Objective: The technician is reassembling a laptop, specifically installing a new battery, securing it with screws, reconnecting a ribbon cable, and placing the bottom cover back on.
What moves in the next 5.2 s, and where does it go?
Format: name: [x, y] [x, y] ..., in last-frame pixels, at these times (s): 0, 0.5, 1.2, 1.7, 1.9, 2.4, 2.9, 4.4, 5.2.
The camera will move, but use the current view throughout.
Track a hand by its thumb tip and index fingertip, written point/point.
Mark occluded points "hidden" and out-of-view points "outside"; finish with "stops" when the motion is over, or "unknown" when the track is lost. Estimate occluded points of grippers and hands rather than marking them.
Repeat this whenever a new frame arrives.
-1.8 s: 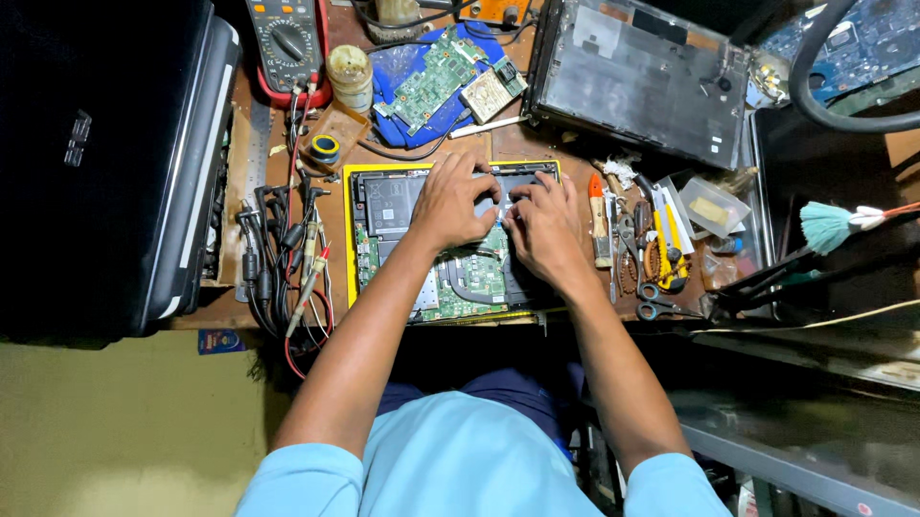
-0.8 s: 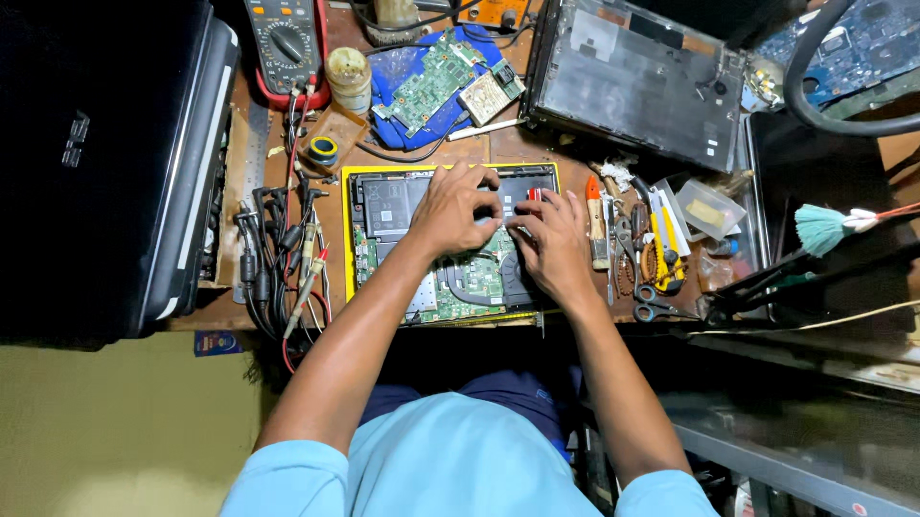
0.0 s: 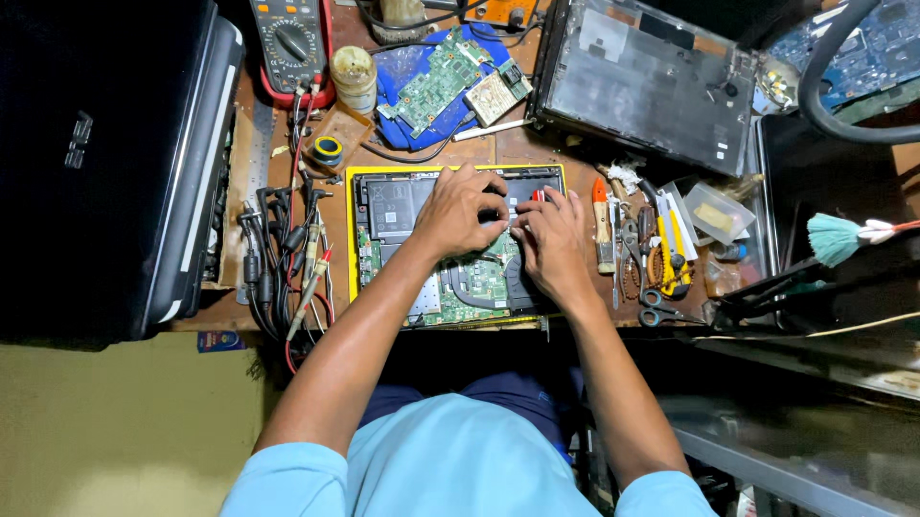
left hand: [504, 226]/[497, 223] [504, 225]/[496, 223] [505, 226]/[495, 223] [506, 225]/[498, 223] [506, 224]/[498, 222] [505, 225]/[497, 223] [505, 225]/[499, 222] [495, 252]/[496, 244] [493, 254]/[491, 246]
right hand: [512, 230]/[516, 228] [511, 229]/[516, 227] [512, 229]/[514, 226] [512, 229]/[515, 227] [514, 228]/[516, 228] [515, 229]/[516, 229] [516, 228]/[516, 228] [521, 240]/[521, 229] [522, 247]/[520, 235]

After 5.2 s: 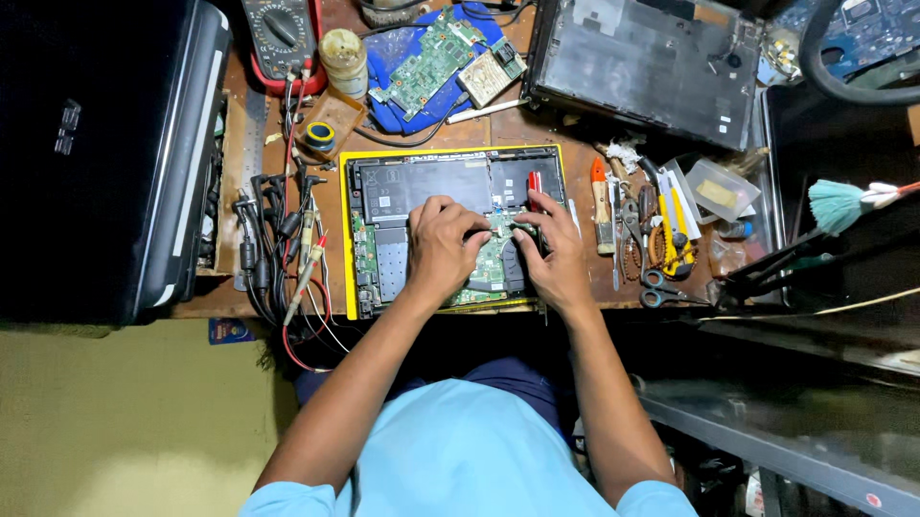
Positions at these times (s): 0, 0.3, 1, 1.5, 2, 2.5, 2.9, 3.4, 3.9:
right hand: [517, 230]/[515, 217] [516, 229]/[516, 214] [508, 226]/[529, 187] [503, 225]/[534, 177] [502, 226]/[537, 168] stops

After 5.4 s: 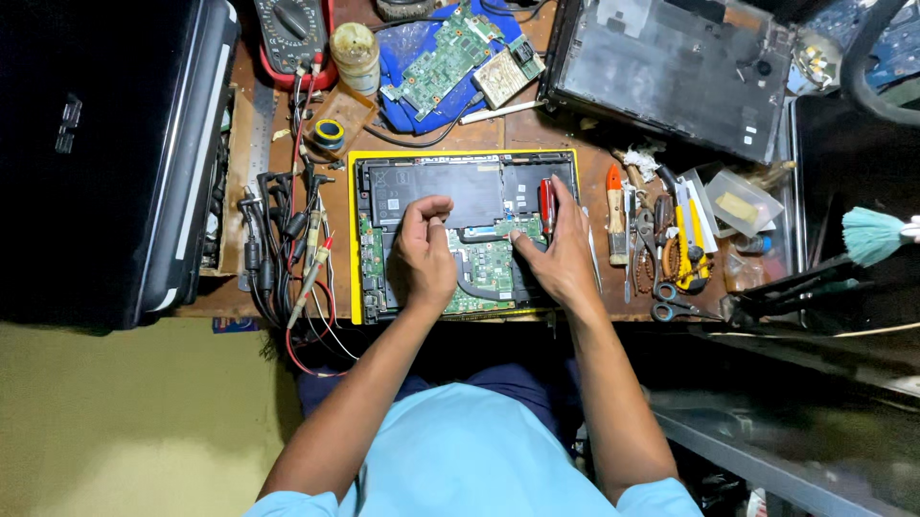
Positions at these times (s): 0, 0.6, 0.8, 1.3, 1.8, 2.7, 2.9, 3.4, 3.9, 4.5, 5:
red-handled screwdriver: [548, 214] [548, 214] [548, 214] [548, 214] [548, 214] [547, 230] [545, 230] [607, 224] [600, 223] [596, 209] [596, 209]
left hand: [433, 221]/[446, 202] [440, 222]/[451, 206] [464, 223]/[477, 210] [505, 241]/[483, 186] [512, 240]/[490, 183] [464, 246]/[455, 219] [462, 244]/[455, 220] stops
right hand: [513, 232]/[556, 174] [512, 232]/[557, 176] [516, 230]/[559, 176] [519, 234]/[563, 175] [516, 239]/[563, 177] [538, 304]/[559, 305] [552, 301]/[558, 301] [618, 290]/[621, 285] [608, 288]/[610, 288] [681, 162]/[656, 168] [669, 109]/[654, 123]

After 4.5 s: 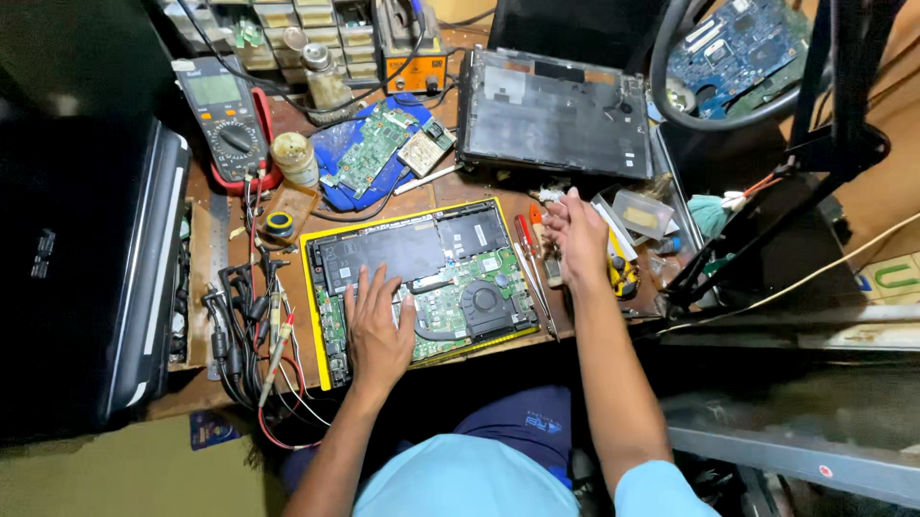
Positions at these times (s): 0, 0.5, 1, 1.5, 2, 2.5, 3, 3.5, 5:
laptop bottom cover: [556, 116] [557, 117] [503, 130] [380, 214] [411, 203] [416, 276] [413, 285] stops
left hand: [408, 295]/[400, 279] [407, 299]/[398, 280] [372, 276]/[376, 256] [296, 279]/[290, 261] [292, 265]/[292, 253] [291, 283]/[277, 254] [315, 306]/[292, 274] [320, 300]/[302, 272] [353, 279]/[315, 256]
right hand: [576, 190]/[561, 199] [561, 153]/[554, 166] [519, 206]/[519, 217] [505, 238]/[480, 278] [599, 159]/[512, 183] [527, 267]/[526, 243] [509, 281]/[512, 254] [503, 282]/[510, 257] [475, 244]/[501, 224]

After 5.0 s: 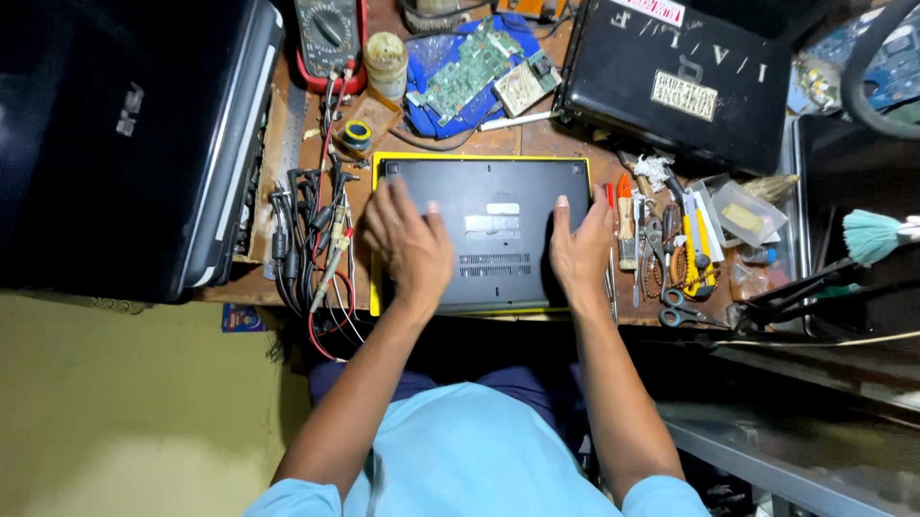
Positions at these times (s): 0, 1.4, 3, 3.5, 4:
black laptop: [486, 237] [497, 234] [521, 247] [517, 231] [511, 223]
laptop bottom cover: [486, 234] [496, 247] [522, 263] [512, 243] [508, 231]
left hand: [430, 208]/[396, 175] [348, 197]/[372, 190] [337, 208]/[368, 207] [346, 236]/[374, 210] [359, 213]/[377, 218]
right hand: [563, 201]/[595, 186] [608, 220]/[626, 194] [446, 248]/[479, 211] [621, 265]/[635, 249] [648, 232]/[618, 235]

